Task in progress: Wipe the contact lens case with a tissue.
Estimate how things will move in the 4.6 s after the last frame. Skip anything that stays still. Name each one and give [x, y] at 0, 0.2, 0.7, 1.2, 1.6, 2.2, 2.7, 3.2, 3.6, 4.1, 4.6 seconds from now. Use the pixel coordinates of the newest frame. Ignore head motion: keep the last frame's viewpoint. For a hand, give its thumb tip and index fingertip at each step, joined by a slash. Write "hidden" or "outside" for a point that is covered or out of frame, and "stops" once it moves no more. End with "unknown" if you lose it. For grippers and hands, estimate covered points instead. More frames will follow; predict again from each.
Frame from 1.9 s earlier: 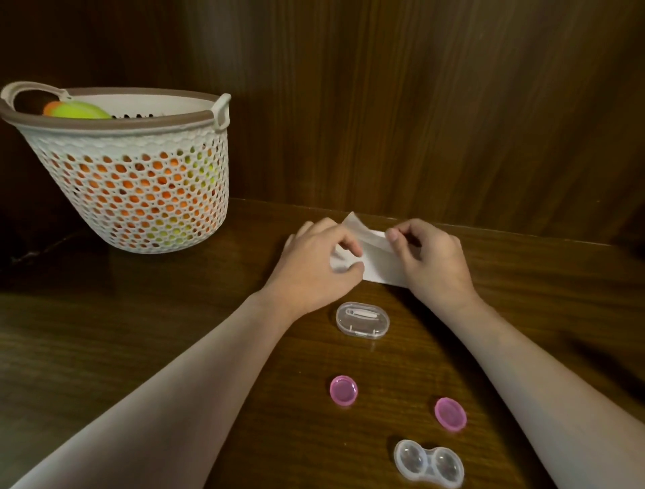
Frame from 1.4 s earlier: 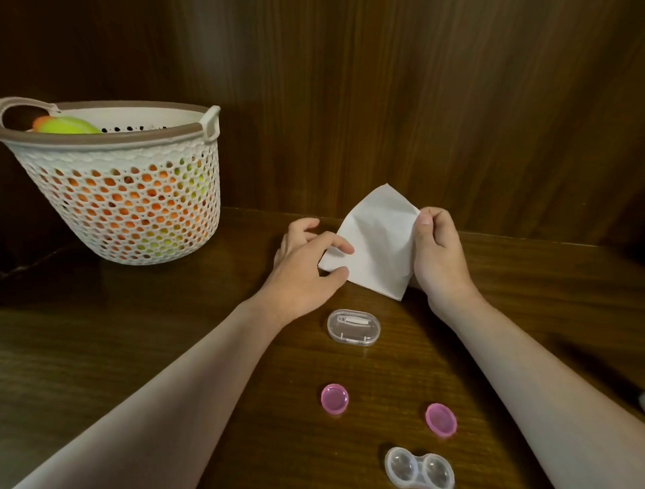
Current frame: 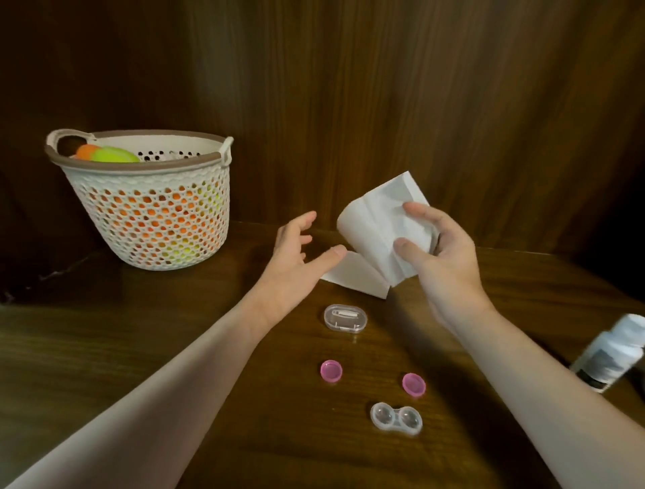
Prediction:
white tissue: [385, 226] [395, 261] [443, 380] [432, 436] [478, 424] [453, 353] [410, 305] [419, 316] [443, 343] [467, 380] [460, 371]
clear two-well contact lens case: [396, 418] [396, 418] [396, 418] [396, 418] [396, 418] [396, 415] [365, 304] [360, 305] [382, 320] [388, 302] [393, 319]
left hand: [343, 247]/[320, 209] [361, 269]/[342, 221] [384, 327]/[392, 296] [405, 370]/[464, 362] [433, 341]/[426, 318] [408, 423]/[395, 398] [367, 307]/[362, 295] [361, 307]/[353, 287] [380, 324]/[378, 303] [388, 299]/[383, 287] [397, 314]/[389, 302]
right hand: [393, 235]/[409, 202] [390, 268]/[436, 198] [605, 301]/[505, 269] [476, 410]/[448, 345] [476, 368]/[470, 357] [452, 316]/[455, 314] [413, 287]/[411, 278] [409, 291]/[417, 287] [433, 298]/[444, 299] [411, 348]/[418, 347] [416, 335]/[423, 328]

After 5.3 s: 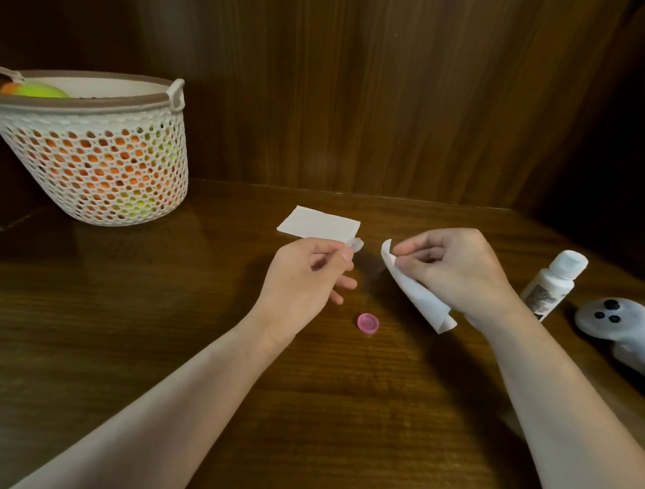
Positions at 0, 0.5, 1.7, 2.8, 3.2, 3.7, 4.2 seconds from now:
white tissue: [417, 290] [393, 266] [390, 266] [383, 260] [399, 288] [388, 270] [387, 264]
clear two-well contact lens case: [352, 247] [355, 227] [351, 222] [346, 251] [346, 245] [357, 257] [344, 253]
left hand: [346, 248]/[345, 241] [361, 233]/[362, 222] [349, 231]/[353, 221] [358, 253]/[354, 234] [356, 251]/[351, 231] [362, 264]/[361, 241] [354, 257]/[353, 238]
right hand: [392, 259]/[394, 253] [391, 233]/[394, 222] [389, 255]/[393, 211] [379, 252]/[366, 242] [366, 251]/[355, 244] [372, 251]/[380, 234] [369, 262]/[361, 245]

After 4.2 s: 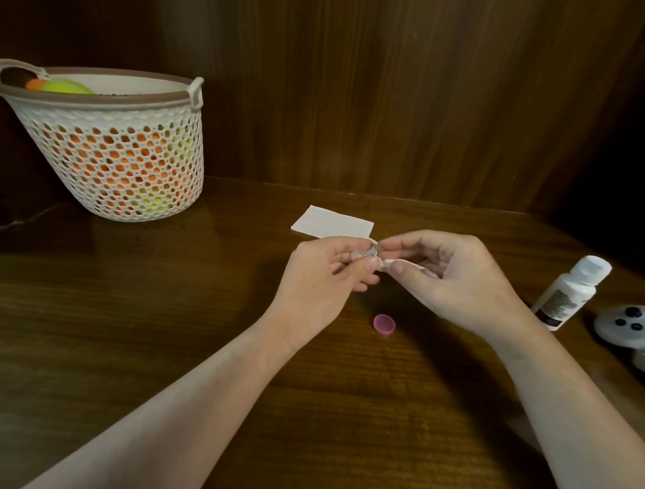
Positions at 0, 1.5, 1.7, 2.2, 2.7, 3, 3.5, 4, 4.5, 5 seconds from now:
white tissue: [405, 265] [417, 293] [414, 299] [417, 292] [410, 294] [411, 296] [411, 293] [418, 309] stops
clear two-well contact lens case: [365, 253] [373, 265] [370, 269] [376, 271] [374, 270] [373, 272] [377, 271] [376, 277] [380, 274] [381, 264]
left hand: [371, 258]/[370, 238] [367, 259]/[372, 247] [365, 257]/[371, 246] [369, 262]/[374, 249] [364, 256]/[368, 245] [368, 260]/[371, 246] [368, 258]/[373, 248] [371, 260]/[374, 246] [378, 263]/[379, 248] [386, 275]/[381, 247]
right hand: [387, 262]/[380, 246] [380, 269]/[391, 267] [379, 278]/[380, 275] [385, 269]/[392, 270] [382, 280]/[376, 270] [380, 274]/[386, 263] [382, 267]/[393, 271] [377, 270]/[388, 279] [381, 278]/[394, 284] [387, 266]/[399, 272]

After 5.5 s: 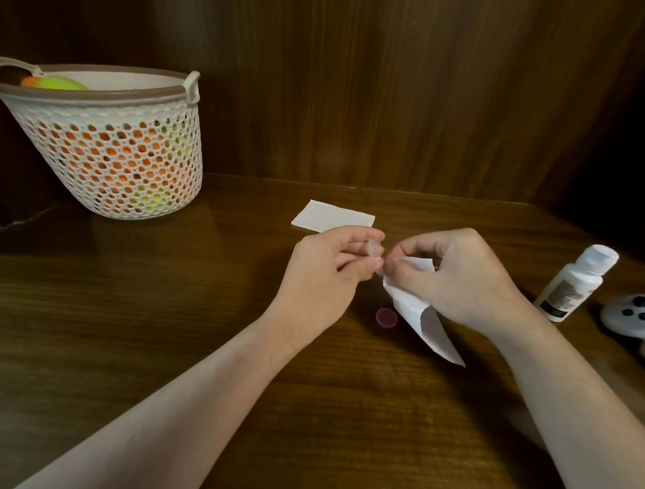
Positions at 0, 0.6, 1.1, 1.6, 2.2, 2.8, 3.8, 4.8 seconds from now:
white tissue: [417, 308] [408, 301] [417, 307] [414, 299] [415, 296] [411, 293] [406, 288] [409, 297]
right hand: [379, 261]/[381, 264] [377, 257]/[392, 268] [381, 263]/[389, 267] [382, 257]/[386, 267] [387, 255]/[384, 263] [385, 255]/[381, 259] [383, 243]/[381, 241] [383, 248]/[382, 248]

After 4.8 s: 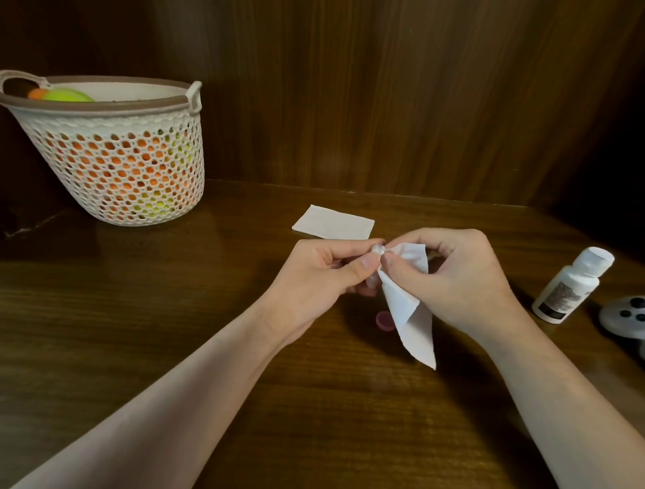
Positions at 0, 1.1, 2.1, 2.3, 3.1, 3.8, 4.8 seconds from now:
white tissue: [408, 299] [405, 294] [410, 301] [412, 297] [405, 289] [408, 297] [410, 317]
clear two-well contact lens case: [375, 267] [376, 259] [378, 267] [381, 264] [366, 247] [370, 250] [369, 265]
left hand: [369, 261]/[381, 244] [369, 256]/[383, 242] [370, 263]/[386, 246] [373, 262]/[391, 247] [364, 236]/[381, 228] [372, 239]/[387, 233] [370, 258]/[383, 246]
right hand: [382, 252]/[381, 252] [382, 245]/[384, 245] [386, 252]/[384, 251] [391, 247]/[387, 243] [387, 248]/[383, 242] [387, 246]/[385, 245] [382, 271]/[376, 267]

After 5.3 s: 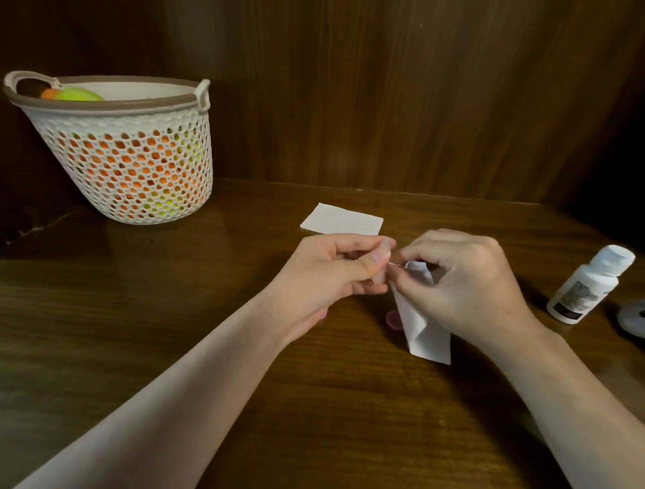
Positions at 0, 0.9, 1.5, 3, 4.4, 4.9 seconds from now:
white tissue: [421, 320] [416, 302] [408, 299] [406, 288] [399, 263] [479, 231]
clear two-well contact lens case: [382, 262] [377, 240] [390, 236] [375, 234] [359, 215] [375, 225]
left hand: [382, 259]/[390, 245] [374, 252]/[375, 224] [376, 241]/[377, 220] [370, 244]/[372, 218] [349, 201]/[372, 221] [361, 214]/[386, 226]
right hand: [391, 267]/[390, 262] [392, 245]/[399, 253] [388, 245]/[396, 250] [390, 239]/[388, 239] [466, 209]/[463, 205] [533, 184]/[548, 189]

